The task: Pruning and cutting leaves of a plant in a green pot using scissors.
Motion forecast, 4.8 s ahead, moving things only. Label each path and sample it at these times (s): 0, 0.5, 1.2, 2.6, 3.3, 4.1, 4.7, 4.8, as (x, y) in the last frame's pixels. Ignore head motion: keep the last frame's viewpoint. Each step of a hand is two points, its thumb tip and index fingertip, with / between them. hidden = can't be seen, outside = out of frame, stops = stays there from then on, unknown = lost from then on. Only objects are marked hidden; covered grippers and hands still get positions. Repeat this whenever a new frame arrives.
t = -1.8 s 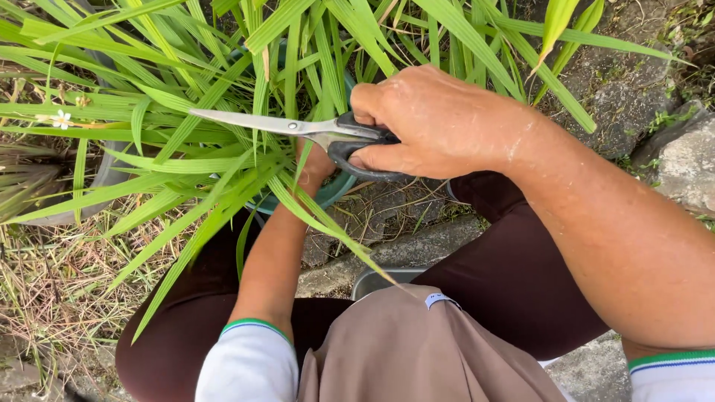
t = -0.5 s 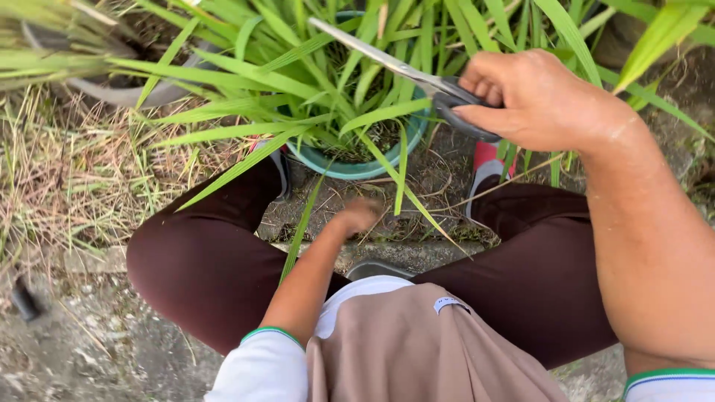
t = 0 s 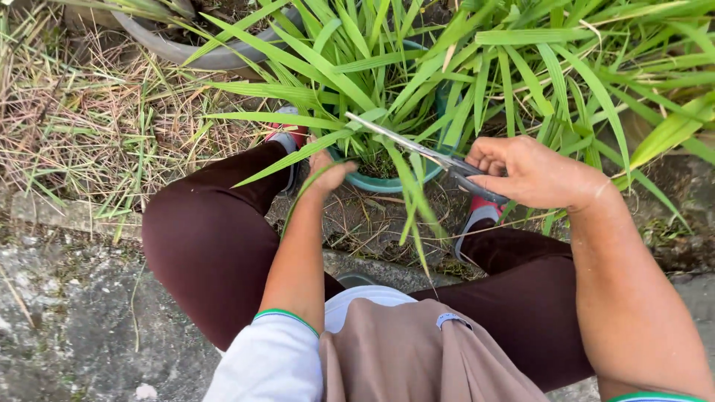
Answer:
black-handled scissors: (445, 162) (408, 187) (414, 114) (411, 116) (410, 116) (409, 116) (407, 120) (403, 121)
long-leaved green plant: (374, 89) (365, 77) (414, 77) (415, 68) (416, 69) (413, 63) (405, 63) (399, 67)
small round-leaved weed: hidden hidden hidden (342, 87) (312, 17) (306, 52) hidden hidden
green leaf blade: hidden hidden hidden hidden hidden hidden (210, 123) (106, 228)
left hand: (354, 164)/(307, 133) (363, 87)/(343, 68) (327, 102)/(331, 98) (346, 94)/(343, 97) (332, 26)/(333, 31) (323, 35)/(331, 44) (274, 95)/(269, 95) (338, 75)/(340, 70)
right hand: (473, 185)/(473, 177) (429, 204)/(443, 187) (415, 127)/(427, 139) (412, 127)/(421, 135) (412, 125)/(422, 135) (414, 127)/(422, 135) (410, 132)/(422, 140) (407, 131)/(414, 145)

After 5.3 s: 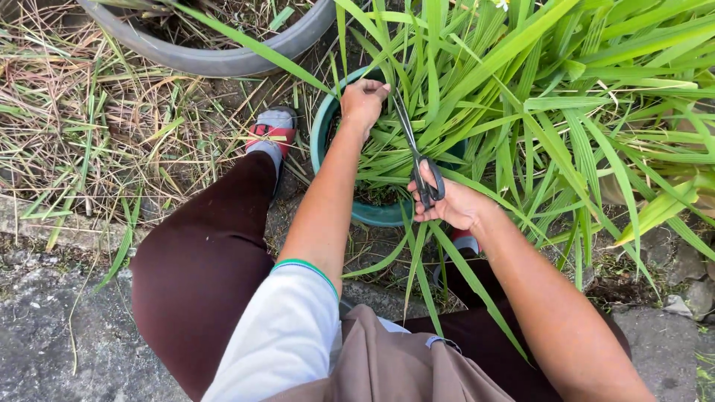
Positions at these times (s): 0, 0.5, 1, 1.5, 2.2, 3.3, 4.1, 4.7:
black-handled scissors: (416, 156) (407, 158) (404, 156) (403, 156) (436, 130) (470, 116) (464, 118) (390, 183)
short yellow-green leaf: (387, 74) (388, 93) (368, 94) (374, 100) (152, 179) (162, 165) stops
long green leaf blade: hidden hidden hidden hidden (349, 54) (349, 113) (353, 89) (356, 85)
left hand: (388, 87)/(381, 89) (382, 90)/(381, 92) (363, 94)/(364, 97) (373, 103)/(372, 106) (213, 153)/(200, 165) (360, 159)/(356, 143) (351, 133)/(347, 133) (348, 131)/(344, 131)
right hand: (426, 165)/(412, 189) (424, 159)/(409, 194) (424, 157)/(403, 194) (415, 158)/(405, 190) (462, 138)/(422, 167) (489, 135)/(449, 150) (474, 139)/(446, 154) (411, 180)/(400, 216)

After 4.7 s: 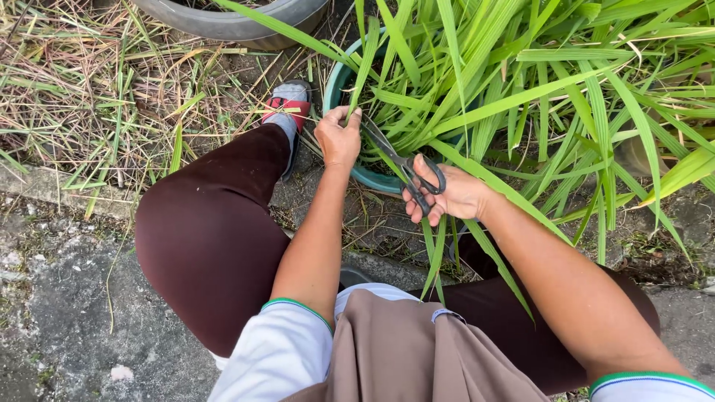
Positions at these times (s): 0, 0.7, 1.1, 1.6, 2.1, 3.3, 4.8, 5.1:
black-handled scissors: (399, 161) (432, 105) (441, 104) (439, 106) (436, 107) (435, 111) stops
long green leaf blade: (365, 61) (262, 60) (223, 71) (309, 102) stops
left hand: (357, 110)/(353, 110) (272, 94)/(260, 96) (299, 96)/(250, 100) (349, 135)/(350, 136) (219, 113)/(222, 108) (367, 151)/(369, 153) (280, 114)/(274, 114) (340, 143)/(331, 132)
right hand: (419, 156)/(409, 195) (441, 114)/(423, 148) (453, 111)/(431, 143) (448, 112)/(429, 144) (441, 113)/(428, 144) (434, 120)/(427, 146) stops

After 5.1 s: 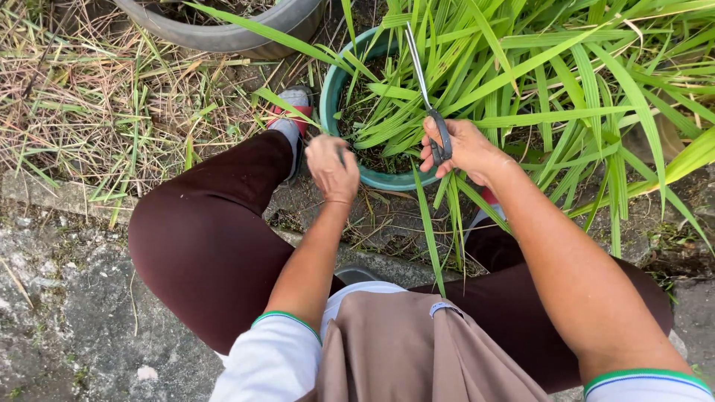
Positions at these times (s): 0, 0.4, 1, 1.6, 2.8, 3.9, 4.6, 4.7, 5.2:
left hand: (341, 148)/(331, 138) (369, 151)/(361, 146) (359, 153)/(352, 156) (364, 156)/(354, 145) (354, 149)/(351, 148) (375, 153)/(370, 157) (362, 154)/(365, 155) (364, 151)/(368, 149) (244, 118)/(214, 115)
right hand: (426, 119)/(425, 144) (416, 118)/(418, 143) (414, 118)/(418, 142) (412, 120)/(417, 141) (413, 122)/(417, 140) stops

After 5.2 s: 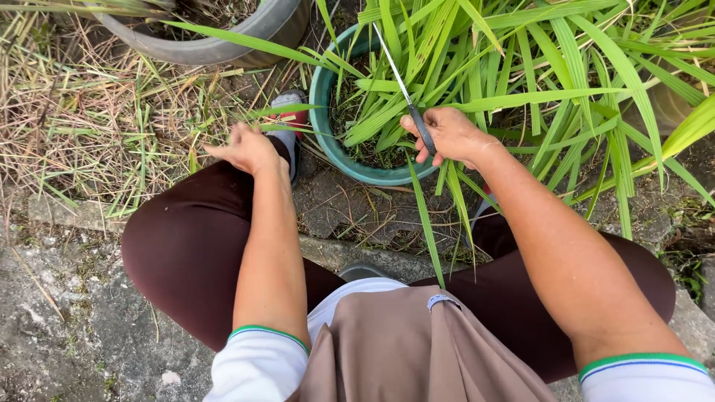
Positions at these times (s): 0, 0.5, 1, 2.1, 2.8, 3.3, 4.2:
black-handled scissors: (411, 108) (403, 108) (387, 120) (459, 86) (455, 100) (430, 110) (433, 109)
long-leaved green plant: (430, 69) (429, 64) (430, 64) (452, 121) (463, 111) (462, 108) (463, 103)
long green leaf blade: (279, 109) (265, 102) (190, 207) stops
thin yellowish leaf: hidden hidden hidden hidden outside (366, 4) outside
left hand: (236, 123)/(207, 122) (286, 110)/(300, 130) (380, 36)/(369, 33) (413, 101)/(412, 96) (396, 52)/(394, 49) (386, 43)/(382, 41) outside
right hand: (402, 120)/(417, 139) (404, 122)/(403, 144) (397, 147)/(389, 160) (444, 93)/(448, 114) (444, 105)/(450, 129) (417, 139)/(460, 144) (425, 137)/(462, 136)

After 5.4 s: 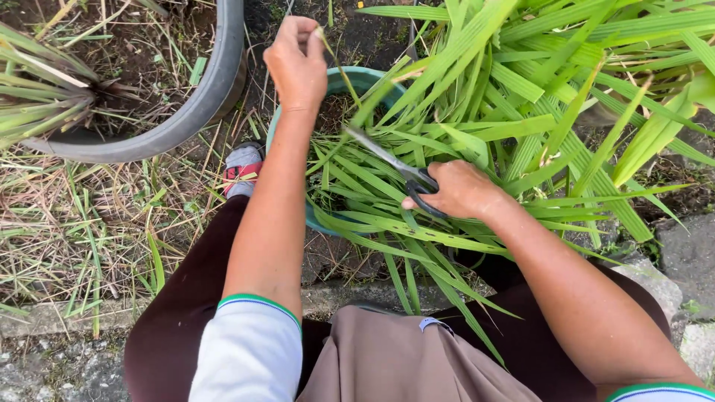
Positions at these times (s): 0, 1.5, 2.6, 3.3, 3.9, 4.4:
black-handled scissors: (404, 170) (412, 151) (428, 149) (431, 137) outside outside
long-leaved green plant: (425, 156) (420, 159) (425, 150) (432, 160) (511, 180) (481, 150)
thin yellowish leaf: (338, 65) (307, 42) hidden hidden hidden hidden
left hand: (314, 29)/(313, 27) (307, 41)/(306, 35) (363, 94)/(355, 89) (162, 142)/(127, 159) (387, 251)/(393, 242) (393, 166)/(360, 138)
right hand: (404, 206)/(439, 193) (412, 188)/(446, 172) (425, 183)/(464, 169) (429, 179)/(457, 167) outside outside

